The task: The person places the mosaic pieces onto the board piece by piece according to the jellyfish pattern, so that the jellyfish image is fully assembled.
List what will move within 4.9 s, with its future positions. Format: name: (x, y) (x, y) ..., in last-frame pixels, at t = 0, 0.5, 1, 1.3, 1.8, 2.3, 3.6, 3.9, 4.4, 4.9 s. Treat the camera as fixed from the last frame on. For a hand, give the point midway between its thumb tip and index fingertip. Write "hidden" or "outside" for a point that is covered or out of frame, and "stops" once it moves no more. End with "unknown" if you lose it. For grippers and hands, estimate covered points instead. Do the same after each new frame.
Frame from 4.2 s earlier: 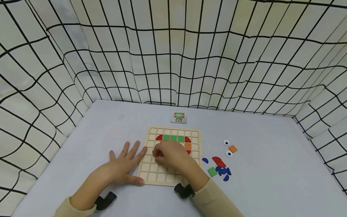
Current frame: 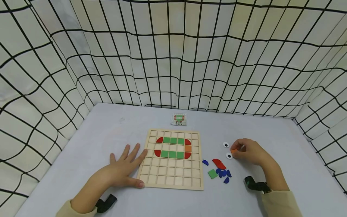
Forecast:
orange square tile: (234, 151) (233, 151) (227, 146) (220, 145) (200, 142) (179, 140) (157, 146) stops
right hand: (225, 151) (226, 150) (219, 144) (212, 143) (193, 140) (173, 138) (150, 145) (150, 145) (151, 145) (162, 143)

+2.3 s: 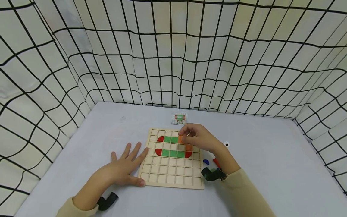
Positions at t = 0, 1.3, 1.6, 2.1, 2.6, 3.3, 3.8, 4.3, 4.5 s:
orange square tile: (181, 139) (158, 145) stops
right hand: (174, 138) (151, 144) (151, 144) (152, 144) (163, 142) (183, 143) (204, 135) (219, 135) (220, 137)

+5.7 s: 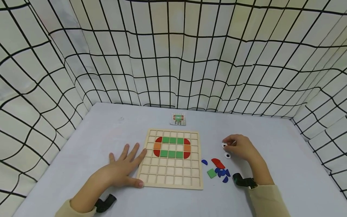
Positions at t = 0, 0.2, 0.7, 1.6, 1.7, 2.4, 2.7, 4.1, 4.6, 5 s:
round white eye piece: (224, 145) (224, 145) (221, 145) (211, 145) (210, 146) (205, 148) (205, 148) (181, 145) stops
right hand: (216, 145) (217, 145) (213, 143) (204, 144) (204, 144) (198, 146) (197, 146) (175, 144) stops

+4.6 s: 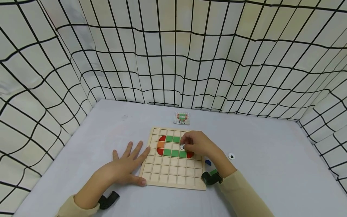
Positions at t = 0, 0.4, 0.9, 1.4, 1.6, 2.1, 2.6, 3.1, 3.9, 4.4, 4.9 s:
round white eye piece: (232, 157) (232, 157) (232, 157) (232, 157) (232, 157) (232, 157) (232, 157) (232, 156) (227, 149) (220, 147) (217, 146)
right hand: (176, 145) (177, 144) (196, 143) (212, 139) (215, 138) (219, 138) (218, 147) (220, 156) (217, 149) (211, 146) (208, 145)

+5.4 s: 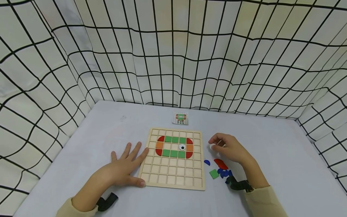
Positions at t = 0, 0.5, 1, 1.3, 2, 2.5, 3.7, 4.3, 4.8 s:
round white eye piece: (212, 146) (209, 144) (194, 140) (182, 141) (165, 145) stops
right hand: (204, 145) (199, 143) (185, 140) (174, 140) (158, 145) (159, 145) (220, 139) (216, 152) (208, 157)

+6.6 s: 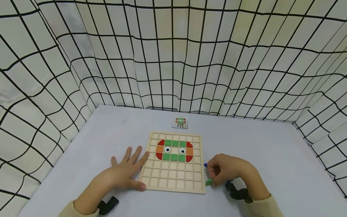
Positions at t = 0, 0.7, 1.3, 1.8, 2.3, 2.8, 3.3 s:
green square tile: (209, 183) (199, 154) (188, 142) (184, 147) (179, 155) (175, 161) (174, 164)
right hand: (207, 180) (194, 152) (183, 140) (180, 146) (174, 152) (171, 159) (170, 164)

